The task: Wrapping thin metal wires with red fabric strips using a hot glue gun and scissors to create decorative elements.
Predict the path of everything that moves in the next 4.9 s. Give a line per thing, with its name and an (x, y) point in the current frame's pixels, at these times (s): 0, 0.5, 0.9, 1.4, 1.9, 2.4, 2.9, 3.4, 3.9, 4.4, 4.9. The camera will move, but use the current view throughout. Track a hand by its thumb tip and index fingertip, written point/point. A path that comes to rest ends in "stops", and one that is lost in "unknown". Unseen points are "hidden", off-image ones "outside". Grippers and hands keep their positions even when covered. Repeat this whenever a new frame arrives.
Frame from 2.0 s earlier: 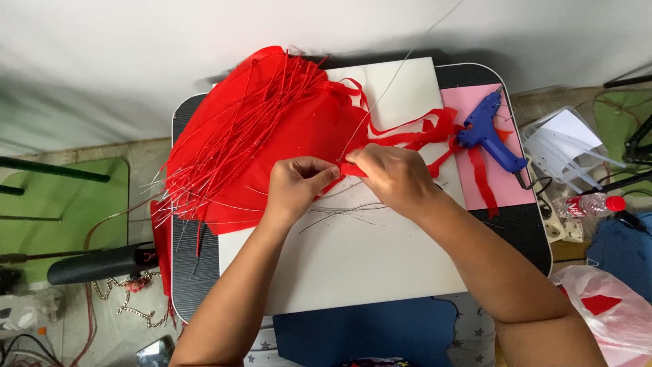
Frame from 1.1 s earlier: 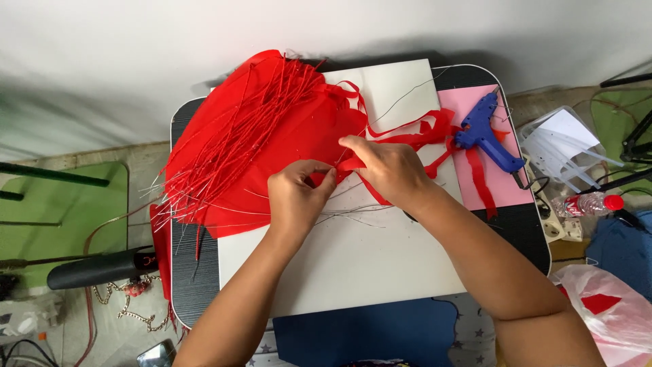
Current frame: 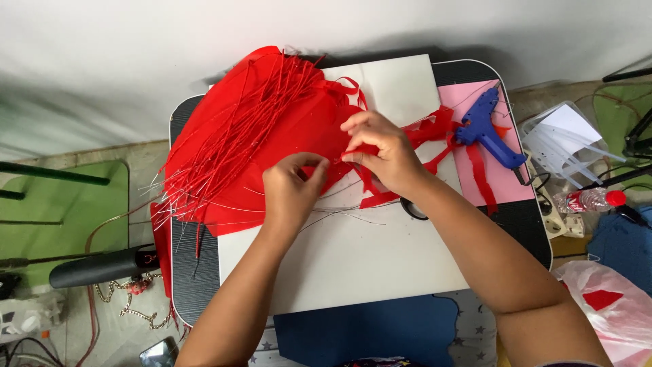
long thin metal wire: (416, 126) (414, 126) (412, 122) (404, 120) (414, 124) (422, 123) (414, 124) (413, 121) (414, 119) (413, 129) (425, 137)
red fabric strip: (361, 152) (357, 157) (355, 166) (351, 170) (358, 157) (361, 148) (356, 151) (357, 149) (358, 152) (351, 165) (358, 160)
left hand: (324, 164)/(325, 163) (332, 163)/(337, 173) (336, 170)/(336, 171) (328, 170)/(328, 169) (333, 176)/(333, 179) (342, 173)/(339, 171) (336, 163)/(348, 174) (340, 169)/(350, 171) (333, 176)/(335, 173) (330, 172)/(333, 175) (335, 175)/(337, 174)
right hand: (338, 158)/(349, 154) (341, 161)/(349, 157) (345, 168)/(349, 164) (351, 173)/(345, 165) (345, 161)/(350, 159) (348, 158)/(351, 157) (339, 159)/(344, 156) (340, 154)/(342, 155) (346, 158)/(346, 154) (340, 187)/(329, 148) (343, 162)/(343, 161)

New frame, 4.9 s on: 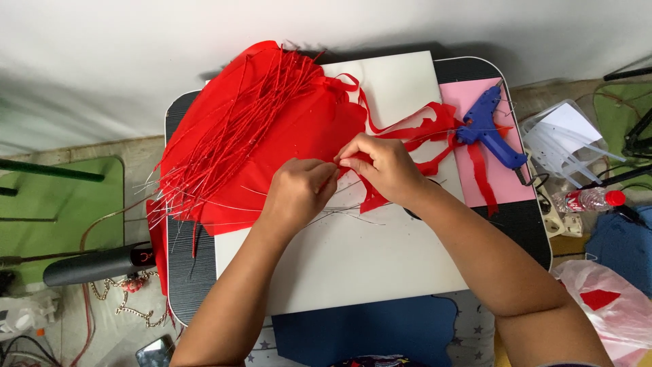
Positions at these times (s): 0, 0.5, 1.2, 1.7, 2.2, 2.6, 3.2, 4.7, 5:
long thin metal wire: (428, 136) (423, 130) (411, 117) (411, 115) (425, 140) (423, 131) (419, 119) (400, 119) (403, 113)
red fabric strip: (359, 159) (360, 159) (356, 167) (359, 160) (365, 157) (365, 165) (364, 157) (371, 177) (366, 178)
left hand: (335, 174)/(337, 172) (327, 158)/(341, 175) (340, 162)/(343, 167) (335, 162)/(342, 171) (337, 163)/(340, 164) (333, 160)/(350, 174) (352, 171)/(355, 176) (339, 172)/(358, 195) (343, 167)/(360, 192)
right hand: (343, 161)/(343, 159) (344, 158)/(344, 157) (340, 171)/(344, 167) (348, 163)/(346, 166) (342, 159)/(346, 159) (343, 161)/(347, 165) (347, 162)/(348, 158) (352, 167)/(354, 175) (346, 169)/(351, 174)

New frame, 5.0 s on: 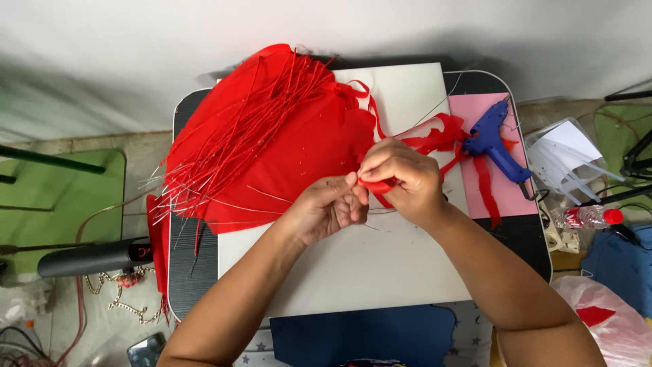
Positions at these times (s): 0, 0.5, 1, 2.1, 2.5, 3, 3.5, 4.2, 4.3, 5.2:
long thin metal wire: (418, 123) (430, 146) (428, 144) (422, 112) (416, 114) (429, 124) (412, 123) (412, 111) (414, 111) (433, 122)
left hand: (354, 174)/(370, 200) (356, 176)/(357, 201) (346, 175)/(369, 210) (347, 173)/(371, 205) (360, 182)/(367, 201) (336, 166)/(374, 206) (356, 180)/(351, 187) (363, 187)/(374, 196) (366, 186)/(365, 198) (362, 190)/(373, 205)

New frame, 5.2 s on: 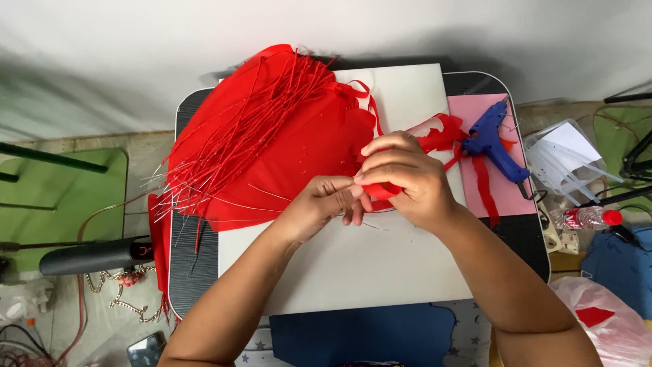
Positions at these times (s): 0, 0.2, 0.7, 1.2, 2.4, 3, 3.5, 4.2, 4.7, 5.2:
long thin metal wire: (433, 120) (429, 120) (422, 118) (416, 117) (421, 118) (419, 117) (426, 119) (424, 116) (435, 123) (438, 123)
red fabric strip: (380, 190) (386, 182) (388, 175) (381, 176) (380, 181) (375, 171) (373, 182) (378, 175) (379, 184) (383, 169)
left hand: (363, 188)/(374, 203) (366, 190)/(362, 201) (356, 184)/(367, 195) (364, 184)/(365, 191) (341, 166)/(369, 204) (352, 177)/(352, 176) (354, 182)/(365, 191) (358, 184)/(356, 183) (350, 176)/(366, 202) (356, 176)/(356, 174)
right hand: (360, 178)/(361, 183) (362, 179)/(365, 180) (367, 169)/(372, 173) (364, 167)/(368, 171) (368, 166)/(370, 177) (365, 164)/(364, 164) (357, 176)/(362, 181) (362, 171)/(371, 173) (366, 169)/(368, 179) (366, 165)/(367, 168)

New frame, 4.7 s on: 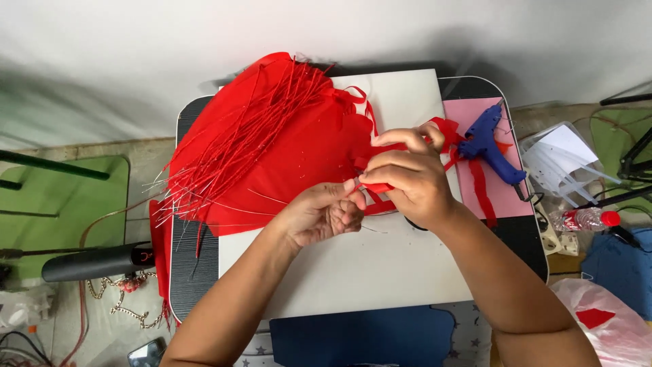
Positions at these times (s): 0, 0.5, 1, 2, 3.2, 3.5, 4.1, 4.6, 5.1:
long thin metal wire: (432, 126) (435, 127) (432, 126) (400, 110) (439, 94) (444, 114) (452, 129) (477, 120) (447, 132)
red fabric strip: (378, 187) (382, 172) (379, 181) (368, 179) (378, 172) (375, 180) (375, 192) stops
left hand: (350, 180)/(365, 204) (356, 179)/(356, 178) (355, 185)/(362, 204) (360, 187)/(362, 181) (362, 182)/(362, 180) (363, 185)/(361, 185) (341, 172)/(359, 198) (360, 185)/(355, 184) (366, 198)/(368, 198)
right hand: (365, 172)/(367, 182) (365, 169)/(366, 172) (362, 176)/(364, 176) (364, 166)/(360, 173) (410, 176)/(382, 152) (359, 177)/(354, 175) (368, 188)/(362, 186) (375, 173)/(369, 171) (371, 173)/(369, 174)

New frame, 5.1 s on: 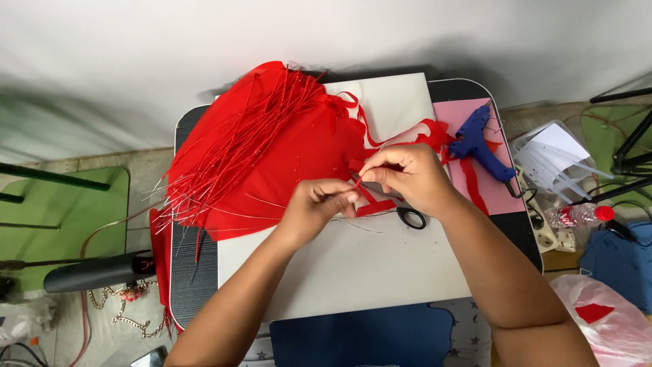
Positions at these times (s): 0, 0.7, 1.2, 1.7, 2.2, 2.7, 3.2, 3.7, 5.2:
long thin metal wire: (433, 133) (459, 163) (434, 137) (446, 110) (413, 89) (434, 114) (385, 129) (423, 131) (428, 106)
left hand: (359, 199)/(362, 198) (359, 186)/(357, 184) (350, 200)/(363, 207) (340, 171)/(361, 185) (362, 195)/(359, 186) (346, 184)/(348, 184) (346, 195)/(357, 201) (345, 178)/(347, 174) (353, 187)/(350, 187)
right hand: (363, 174)/(360, 175) (359, 179)/(357, 184) (358, 189)/(352, 194) (360, 184)/(357, 188) (359, 180)/(355, 186) (360, 179)/(354, 180) (356, 187)/(350, 188) (357, 173)/(355, 179) (357, 173)/(349, 176)

